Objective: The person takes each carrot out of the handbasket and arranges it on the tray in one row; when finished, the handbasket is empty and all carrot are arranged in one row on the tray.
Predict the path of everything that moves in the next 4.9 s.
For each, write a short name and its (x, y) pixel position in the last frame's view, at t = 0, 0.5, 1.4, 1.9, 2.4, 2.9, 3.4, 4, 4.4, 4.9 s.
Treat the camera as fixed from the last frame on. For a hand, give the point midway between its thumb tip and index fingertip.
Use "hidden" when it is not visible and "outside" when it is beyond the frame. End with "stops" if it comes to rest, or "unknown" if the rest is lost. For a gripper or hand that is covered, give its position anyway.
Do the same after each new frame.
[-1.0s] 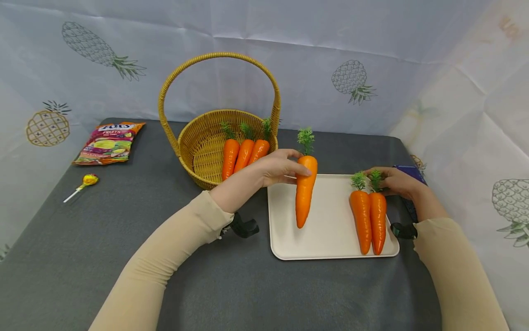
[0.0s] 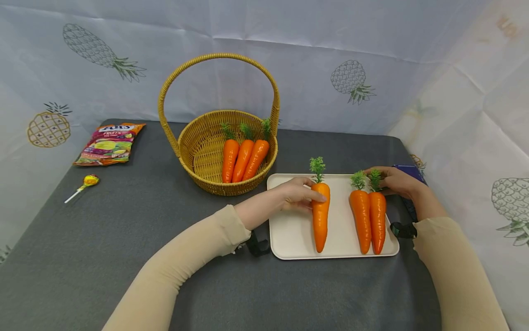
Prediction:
orange carrot with green top: (321, 212) (324, 218) (334, 217) (343, 217) (348, 218) (349, 217) (346, 218) (338, 217) stops
left hand: (324, 194) (327, 203) (336, 202) (344, 202) (348, 203) (345, 207) (335, 203) (330, 178) (321, 158) (288, 131)

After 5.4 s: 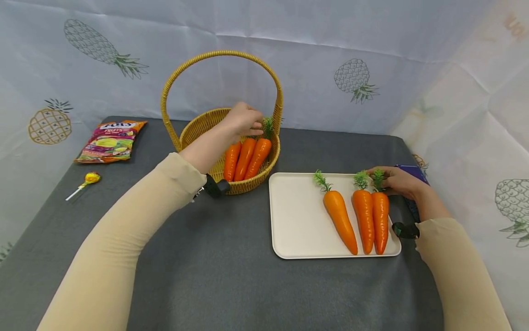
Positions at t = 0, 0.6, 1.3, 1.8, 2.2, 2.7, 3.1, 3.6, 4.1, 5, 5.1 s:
orange carrot with green top: (231, 158) (231, 158) (231, 158) (231, 158) (231, 158) (233, 158) (233, 158) (233, 158) (231, 155) (247, 130) (251, 130)
left hand: (259, 112) (233, 102) (220, 110) (224, 123) (228, 132) (232, 139) (237, 144) (235, 146) (235, 142) (248, 115) (252, 113)

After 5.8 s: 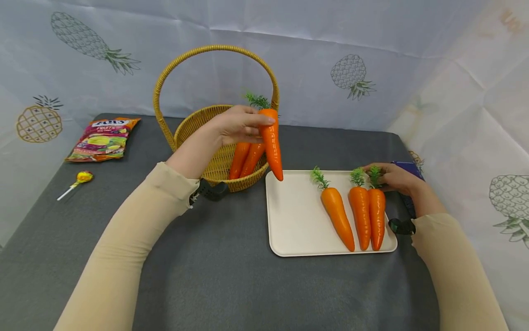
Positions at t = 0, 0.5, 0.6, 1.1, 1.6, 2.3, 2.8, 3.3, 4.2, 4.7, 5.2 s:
orange carrot with green top: (271, 141) (294, 165) (297, 170) (305, 185) (311, 199) (318, 212) (319, 215) (321, 215) stops
left hand: (270, 120) (296, 142) (299, 147) (307, 162) (314, 177) (320, 193) (320, 199) (322, 199) (323, 203) (322, 202) (316, 198)

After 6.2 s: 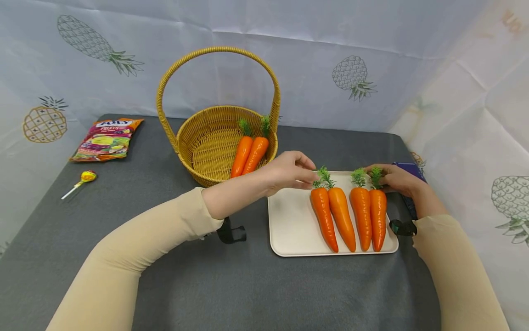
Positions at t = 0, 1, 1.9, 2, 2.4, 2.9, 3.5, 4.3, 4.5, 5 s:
left hand: (317, 174) (269, 117) (238, 102) (236, 102) (238, 107) (243, 124) (248, 136) (250, 144) (249, 145) (247, 138)

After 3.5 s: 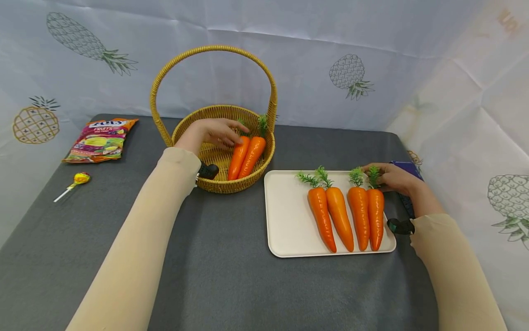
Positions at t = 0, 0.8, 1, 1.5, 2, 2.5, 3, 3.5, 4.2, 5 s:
orange carrot with green top: (238, 156) (238, 156) (238, 156) (236, 151) (243, 140) (258, 140) (269, 145) (280, 153) (298, 175) (305, 199)
left hand: (244, 136) (246, 144) (246, 145) (243, 137) (250, 122) (263, 120) (275, 125) (285, 132) (305, 154) (311, 180)

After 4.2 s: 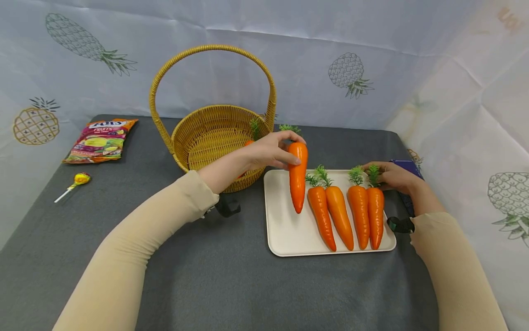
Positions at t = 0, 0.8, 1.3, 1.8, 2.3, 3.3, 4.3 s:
orange carrot with green top: (298, 174) (305, 198) (302, 205) (302, 208) (305, 212) (310, 215) (308, 215)
left hand: (304, 153) (310, 179) (307, 186) (308, 191) (310, 194) (310, 197) (318, 182)

